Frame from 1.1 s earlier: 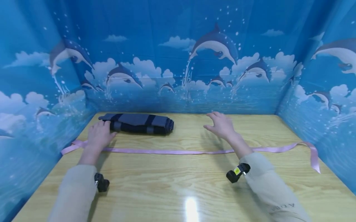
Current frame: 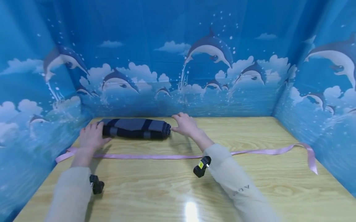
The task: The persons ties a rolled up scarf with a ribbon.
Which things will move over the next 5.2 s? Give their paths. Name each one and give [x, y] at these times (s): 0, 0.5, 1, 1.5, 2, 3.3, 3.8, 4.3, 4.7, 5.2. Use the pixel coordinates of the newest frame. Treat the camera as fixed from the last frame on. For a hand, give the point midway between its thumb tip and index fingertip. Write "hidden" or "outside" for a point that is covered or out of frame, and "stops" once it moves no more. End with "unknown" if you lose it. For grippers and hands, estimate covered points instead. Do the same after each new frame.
rolled dark striped scarf: [135, 128] [135, 128] [135, 128] [134, 129] [134, 129] [136, 130] [139, 128] [145, 127] [149, 125] [154, 125]
left hand: [106, 131] [110, 129] [115, 130] [113, 130] [113, 129] [112, 131] [114, 129] [121, 126] [125, 124] [130, 124]
right hand: [171, 123] [165, 123] [162, 127] [158, 130] [157, 132] [162, 133] [166, 130] [170, 130] [174, 129] [180, 128]

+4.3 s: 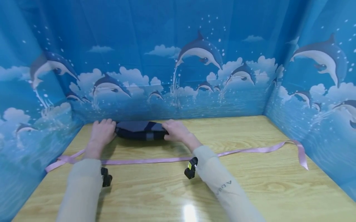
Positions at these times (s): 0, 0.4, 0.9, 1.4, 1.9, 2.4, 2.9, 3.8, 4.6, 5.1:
rolled dark striped scarf: [138, 130] [142, 129] [147, 128] [153, 129] [160, 129] [168, 130] [175, 132] [182, 138] [185, 141] [185, 144]
left hand: [113, 130] [117, 129] [122, 128] [128, 128] [135, 129] [142, 129] [148, 128] [156, 130] [159, 131] [161, 132]
right hand: [164, 133] [167, 131] [173, 130] [178, 132] [186, 133] [194, 133] [201, 135] [209, 144] [209, 151] [208, 157]

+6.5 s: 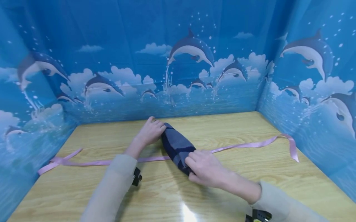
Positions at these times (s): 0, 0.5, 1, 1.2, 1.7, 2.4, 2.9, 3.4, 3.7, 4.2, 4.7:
left hand: [161, 131] [163, 131] [164, 131] [163, 131] [162, 132] [161, 135] [153, 134] [151, 134] [148, 134] [151, 143] [157, 154]
right hand: [190, 168] [187, 171] [180, 178] [176, 180] [169, 181] [166, 184] [174, 173] [186, 156] [194, 151] [199, 151] [198, 156]

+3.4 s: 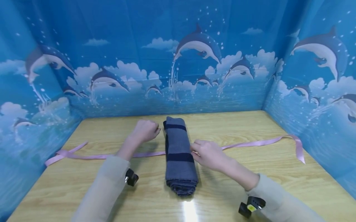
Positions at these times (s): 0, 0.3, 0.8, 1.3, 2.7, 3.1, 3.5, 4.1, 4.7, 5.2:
left hand: [156, 131] [153, 131] [155, 140] [161, 150] [158, 153] [155, 149] [154, 146] [147, 142] [139, 140] [135, 140]
right hand: [191, 154] [199, 149] [204, 149] [202, 154] [206, 153] [204, 151] [208, 148] [213, 145] [221, 142] [224, 141]

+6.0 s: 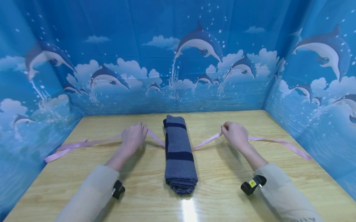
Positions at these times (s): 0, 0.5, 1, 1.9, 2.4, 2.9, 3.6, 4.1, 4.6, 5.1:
pink satin ribbon: [196, 147] [196, 146] [196, 146] [196, 148] [196, 148] [196, 147] [195, 146] [192, 145] [191, 144] [190, 143]
left hand: [142, 130] [147, 121] [152, 119] [163, 120] [170, 118] [172, 118] [175, 117] [178, 118] [180, 121] [181, 122]
right hand: [222, 128] [220, 122] [215, 121] [200, 120] [193, 122] [188, 123] [181, 126] stops

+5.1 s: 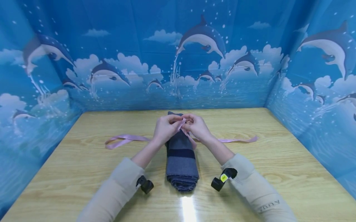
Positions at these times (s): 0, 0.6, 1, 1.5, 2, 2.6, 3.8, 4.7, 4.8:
pink satin ribbon: [192, 141] [191, 138] [190, 137] [187, 132] [183, 127] [182, 129] [180, 131] stops
left hand: [182, 119] [182, 120] [182, 120] [178, 119] [174, 118] [167, 121] [159, 128] [150, 128] [148, 128]
right hand: [181, 121] [182, 121] [182, 120] [184, 120] [189, 118] [194, 118] [204, 120] [213, 122] [214, 122]

